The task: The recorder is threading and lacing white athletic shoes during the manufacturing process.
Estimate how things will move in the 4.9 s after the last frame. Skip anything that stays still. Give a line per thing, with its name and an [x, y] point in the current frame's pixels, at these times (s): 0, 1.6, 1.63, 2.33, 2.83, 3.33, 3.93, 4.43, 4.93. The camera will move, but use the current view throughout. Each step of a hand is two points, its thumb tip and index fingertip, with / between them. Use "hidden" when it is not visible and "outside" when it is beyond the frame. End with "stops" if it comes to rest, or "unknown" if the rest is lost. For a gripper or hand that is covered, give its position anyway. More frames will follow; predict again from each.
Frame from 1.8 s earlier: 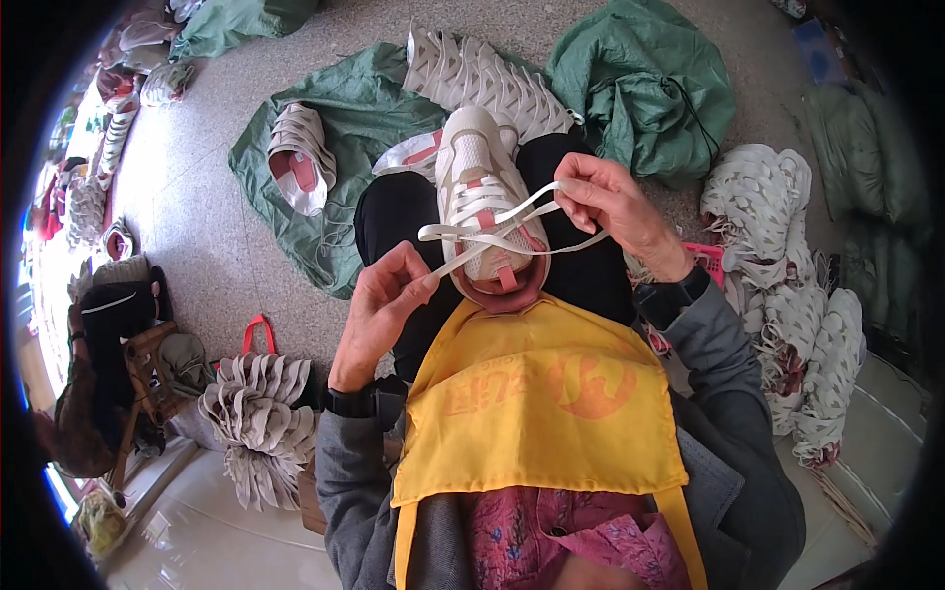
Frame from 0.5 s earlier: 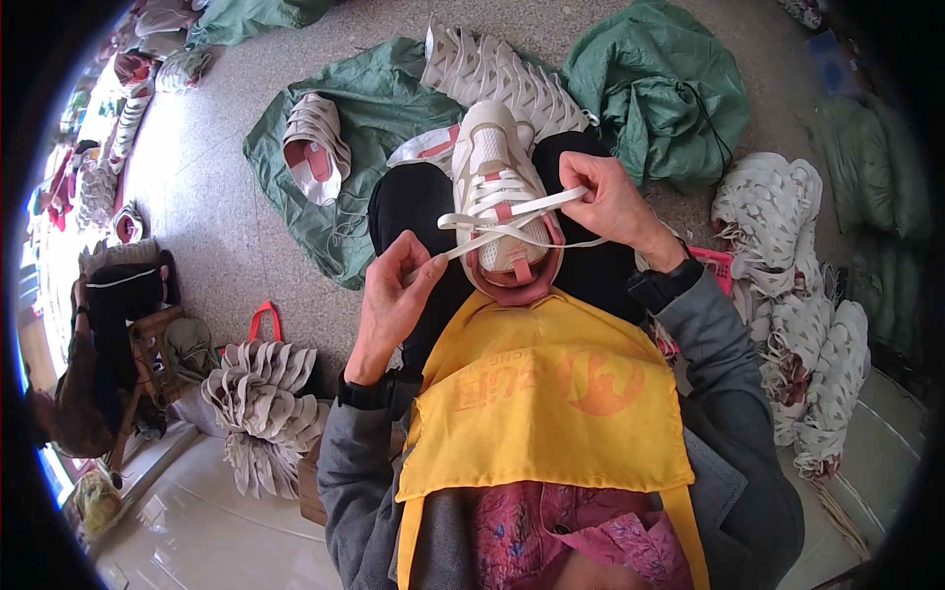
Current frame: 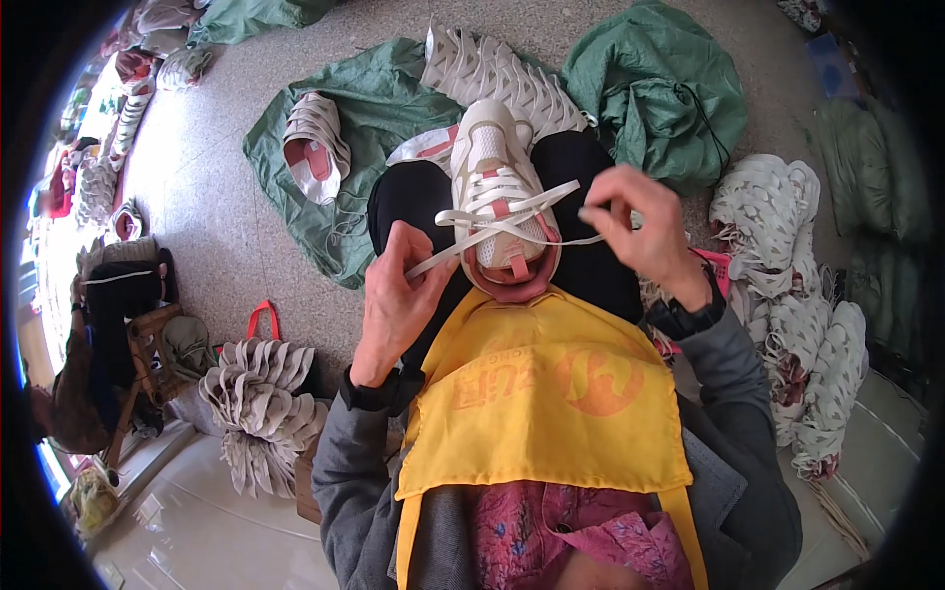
white shoelace: [502, 223] [496, 220] [497, 221] [498, 218] [498, 208] stops
left hand: [448, 257]/[424, 251] [422, 255]/[414, 253] [413, 255]/[405, 254] [325, 282]/[319, 283] [428, 268]/[416, 271] [438, 272]/[431, 279] [448, 264]/[443, 267] [453, 265]/[444, 264] [450, 251]/[441, 254]
right hand: [585, 214]/[592, 189] [608, 206]/[609, 202] [616, 203]/[617, 198] [660, 206]/[661, 203] [606, 221]/[603, 225] [613, 223]/[623, 232] [561, 212]/[563, 209] [556, 212]/[559, 209] [550, 218]/[553, 214]

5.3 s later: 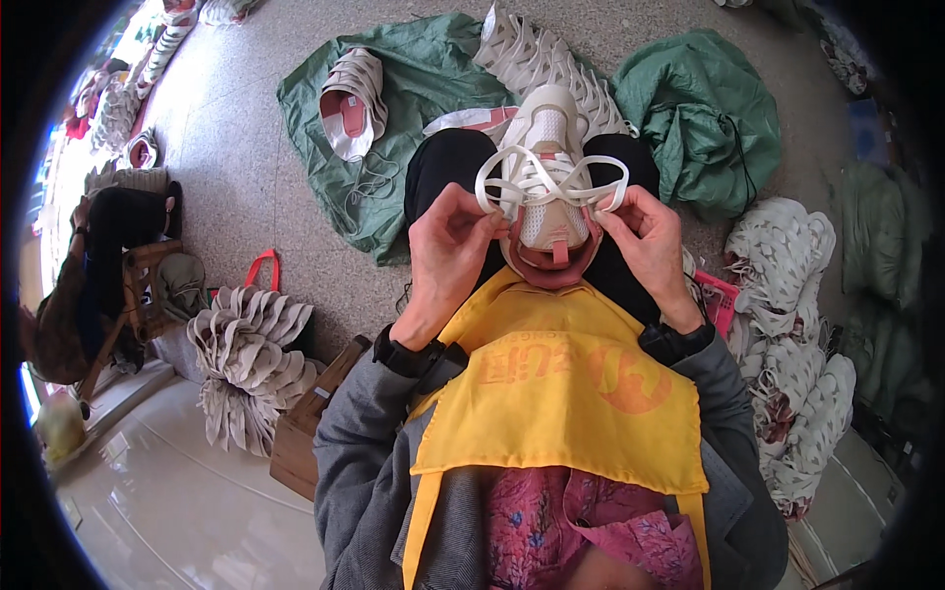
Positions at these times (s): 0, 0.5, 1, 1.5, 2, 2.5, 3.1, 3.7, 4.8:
left hand: [496, 213]/[488, 215] [497, 214]/[490, 216] [499, 226]/[491, 224] [498, 217]/[485, 213] [514, 236]/[500, 221] [501, 225]/[502, 210] [506, 217]/[492, 207] [505, 219]/[487, 207] [505, 202]/[478, 190]
right hand: [602, 211]/[604, 208] [602, 211]/[605, 207] [602, 213]/[602, 208] [599, 211]/[601, 203] [608, 221]/[629, 220] [604, 221]/[603, 206] [590, 223]/[593, 217] [521, 230]/[528, 221] [604, 187]/[609, 178]

